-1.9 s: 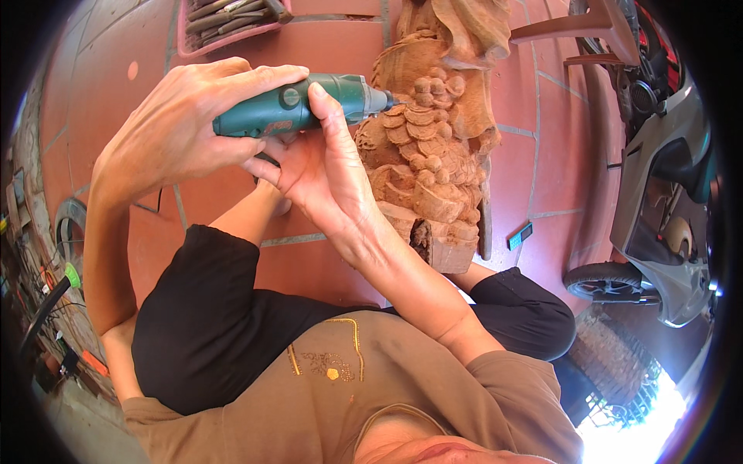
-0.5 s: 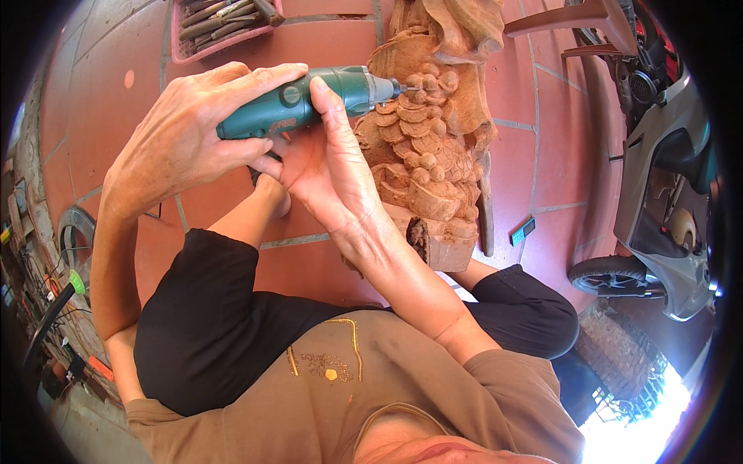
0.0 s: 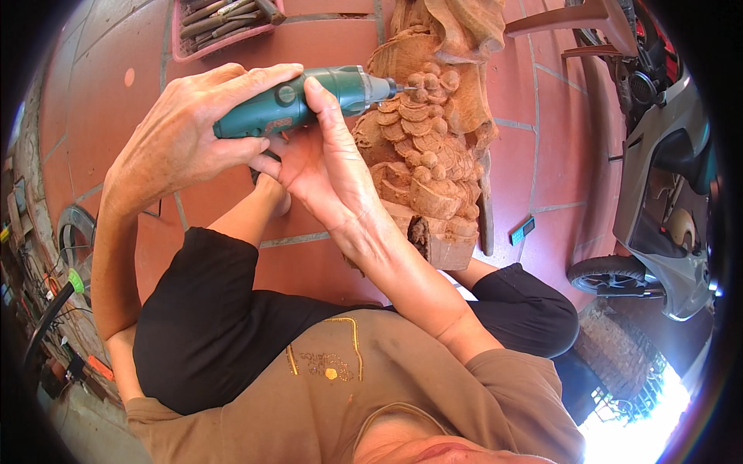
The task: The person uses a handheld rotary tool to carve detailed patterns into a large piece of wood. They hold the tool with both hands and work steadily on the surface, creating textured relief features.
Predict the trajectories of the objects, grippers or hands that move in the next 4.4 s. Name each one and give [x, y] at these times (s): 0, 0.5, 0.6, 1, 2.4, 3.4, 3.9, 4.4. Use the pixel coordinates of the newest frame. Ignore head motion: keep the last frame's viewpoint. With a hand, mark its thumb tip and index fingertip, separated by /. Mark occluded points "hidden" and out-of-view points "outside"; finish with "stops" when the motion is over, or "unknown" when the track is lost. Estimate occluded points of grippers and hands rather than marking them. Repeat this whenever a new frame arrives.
green rotary tool: [300, 101] [298, 102] [298, 103] [300, 103] [315, 95] [320, 100] [327, 105] [325, 110]
left hand: [251, 140]/[297, 65] [246, 141]/[295, 65] [246, 142]/[293, 65] [252, 142]/[293, 67] [258, 139]/[310, 57] [257, 146]/[318, 64] [255, 145]/[327, 67] [257, 148]/[329, 70]
right hand: [320, 80]/[282, 80] [316, 78]/[278, 79] [315, 78]/[278, 79] [318, 79]/[280, 81] [332, 69]/[287, 73] [335, 77]/[296, 80] [350, 77]/[305, 81] [349, 83]/[300, 84]

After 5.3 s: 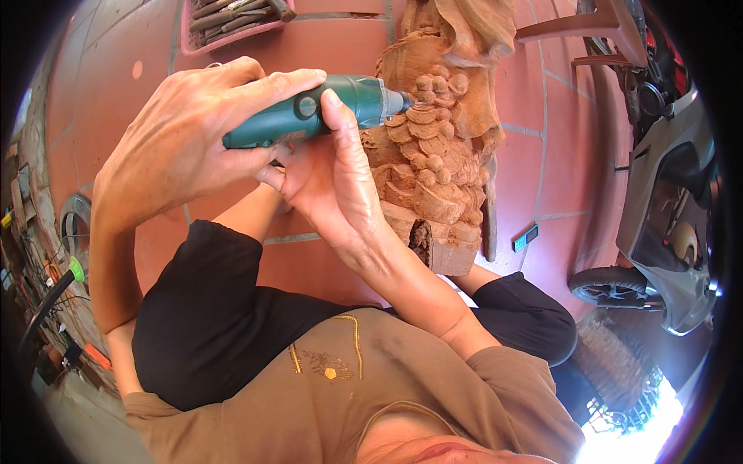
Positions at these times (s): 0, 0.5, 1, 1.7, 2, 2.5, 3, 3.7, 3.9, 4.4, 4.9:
green rotary tool: [313, 113] [296, 115] [294, 129] [301, 109] [304, 100] [307, 94] stops
left hand: [253, 144]/[314, 70] [249, 162]/[285, 82] [256, 172]/[279, 100] [256, 146]/[290, 78] [264, 133]/[295, 73] [270, 118]/[297, 70] [273, 125]/[303, 64] [267, 131]/[300, 70] [267, 131]/[299, 72] [267, 123]/[301, 60] [267, 126]/[302, 66]
right hand: [333, 87]/[291, 88] [305, 93]/[274, 95] [297, 110]/[276, 113] [309, 86]/[283, 92] [314, 74]/[288, 82] [322, 68]/[296, 77] [323, 66]/[298, 74] [319, 73]/[295, 83] stops

